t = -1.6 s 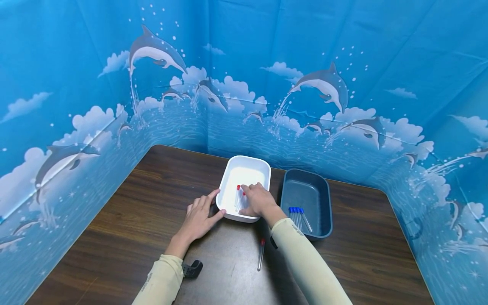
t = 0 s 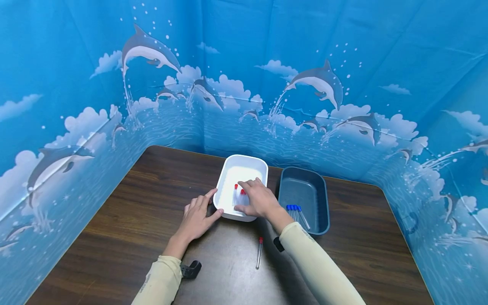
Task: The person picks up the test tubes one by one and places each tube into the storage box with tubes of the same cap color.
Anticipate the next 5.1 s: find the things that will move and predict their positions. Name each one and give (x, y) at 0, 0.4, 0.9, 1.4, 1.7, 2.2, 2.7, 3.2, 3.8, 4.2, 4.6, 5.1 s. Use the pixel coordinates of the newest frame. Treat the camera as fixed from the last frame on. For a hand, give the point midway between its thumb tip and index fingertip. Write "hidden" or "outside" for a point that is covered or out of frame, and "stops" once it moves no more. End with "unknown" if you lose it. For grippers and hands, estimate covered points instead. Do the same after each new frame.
clear test tube with red cap: (259, 253) (259, 253) (259, 253) (259, 253) (259, 253) (259, 253) (259, 254) (259, 255) (260, 256) (260, 253) (260, 248) (261, 239)
right hand: (231, 196) (232, 197) (240, 206) (249, 223) (252, 238) (251, 249) (249, 252) (249, 252) (248, 253) (249, 251) (251, 245) (252, 236)

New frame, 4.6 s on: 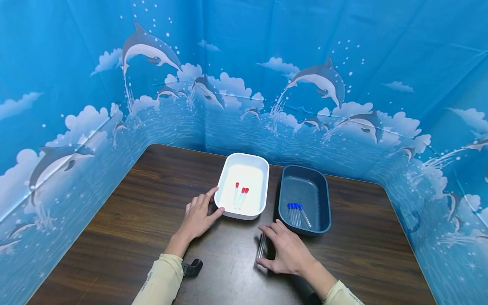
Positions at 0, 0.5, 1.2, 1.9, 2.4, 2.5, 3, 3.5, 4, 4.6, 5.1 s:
clear test tube with red cap: (262, 247) (262, 237) (263, 216) (261, 201) (258, 195) (257, 195) (251, 196) (247, 198) (245, 199) stops
right hand: (252, 244) (253, 235) (253, 213) (253, 198) (250, 192) (249, 192) (243, 193) (238, 195) (236, 196) stops

